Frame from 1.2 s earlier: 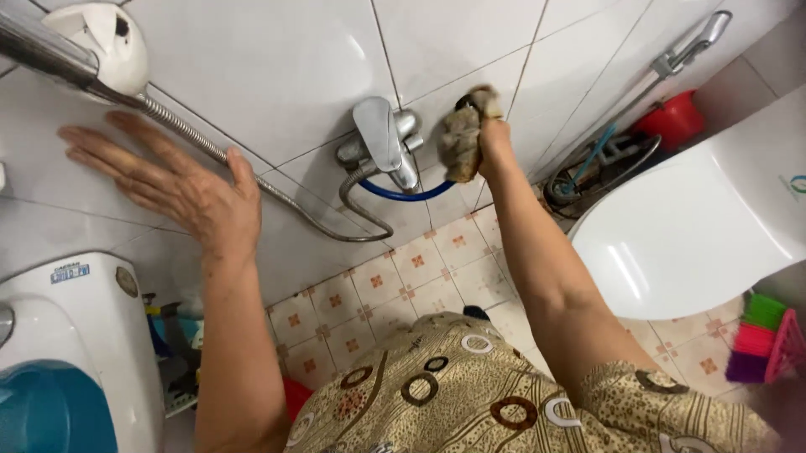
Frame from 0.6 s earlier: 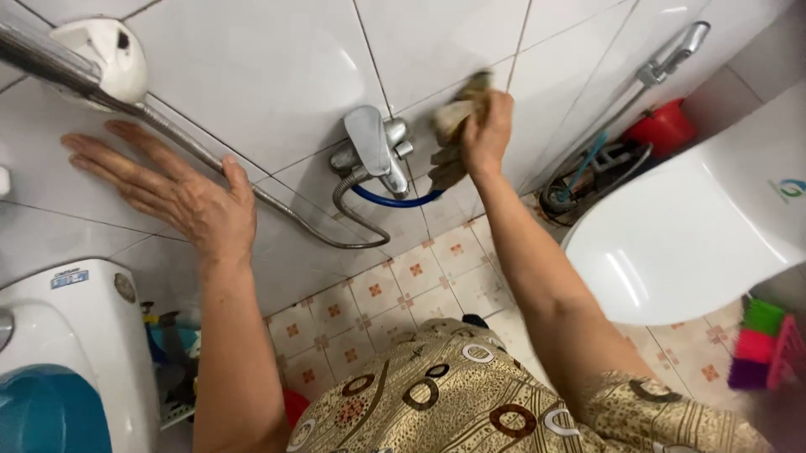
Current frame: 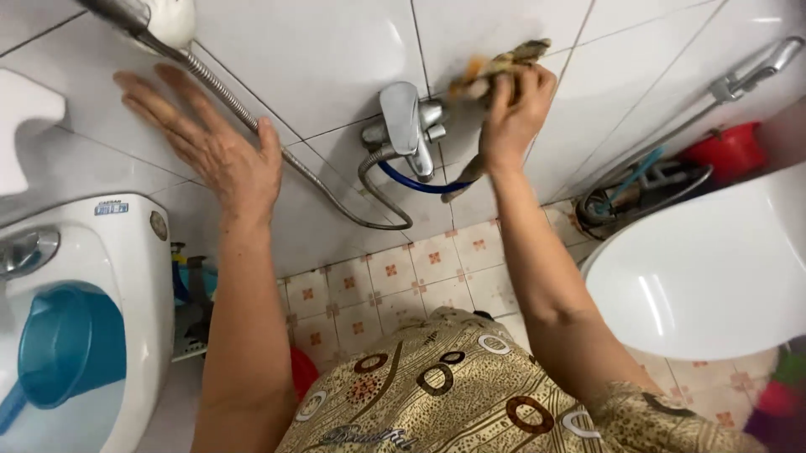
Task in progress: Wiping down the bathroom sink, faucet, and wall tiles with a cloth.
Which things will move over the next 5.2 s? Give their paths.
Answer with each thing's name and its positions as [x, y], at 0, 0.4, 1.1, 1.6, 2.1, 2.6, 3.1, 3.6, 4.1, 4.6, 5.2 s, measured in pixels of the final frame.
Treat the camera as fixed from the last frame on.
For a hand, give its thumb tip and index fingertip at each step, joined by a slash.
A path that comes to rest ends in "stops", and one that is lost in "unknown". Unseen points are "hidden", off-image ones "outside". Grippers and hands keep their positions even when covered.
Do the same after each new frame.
brownish cleaning cloth: [494, 76] [459, 113] [471, 164] [356, 247] [293, 117] [262, 48] [244, 158] [199, 133] [304, 165] [246, 319] [81, 433]
left hand: [260, 125]/[172, 90] [257, 126]/[168, 88] [264, 128]/[169, 111] [323, 212]/[303, 209] [332, 108]/[315, 85] [286, 75]/[263, 49] [247, 162]/[231, 154] [181, 137]/[168, 132] [284, 160]/[280, 153] [249, 319]/[241, 306] [50, 444]/[84, 399]
right hand: [496, 83]/[501, 77] [466, 101]/[463, 91] [495, 136]/[485, 127] [425, 230]/[417, 224] [469, 262]/[461, 258] [478, 269]/[468, 263] [486, 282]/[480, 275] [481, 265]/[478, 275] [370, 253]/[377, 243] [276, 312]/[286, 322] [228, 351]/[240, 350]

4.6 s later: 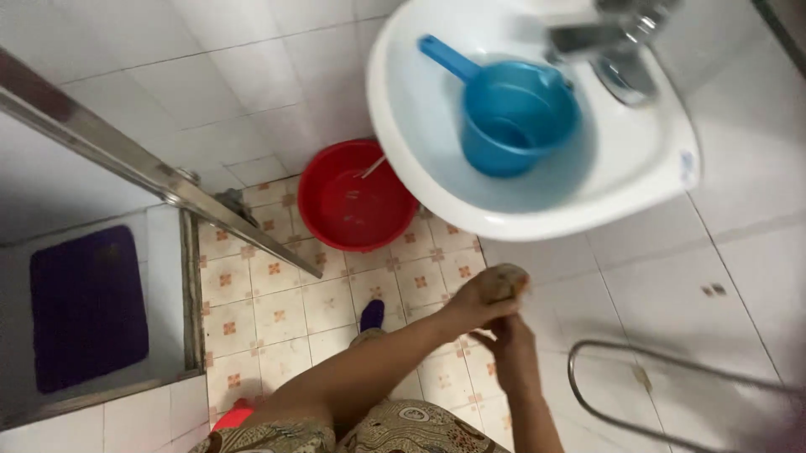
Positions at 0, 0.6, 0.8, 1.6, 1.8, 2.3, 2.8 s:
brownish cleaning cloth: [508, 283] [376, 136] [386, 169] [421, 241] [503, 285] [692, 260] [452, 278]
left hand: [516, 295]/[516, 271] [377, 119]/[403, 124] [394, 169]/[380, 128] [431, 245]/[427, 243] [489, 286]/[488, 246] [461, 295]/[466, 287] [343, 230]/[333, 197]
right hand: [515, 311]/[492, 309] [455, 253]/[446, 253] [408, 256]/[402, 255] [444, 263]/[440, 255] [513, 279]/[498, 285] [705, 284]/[704, 263] [466, 274]/[476, 269]

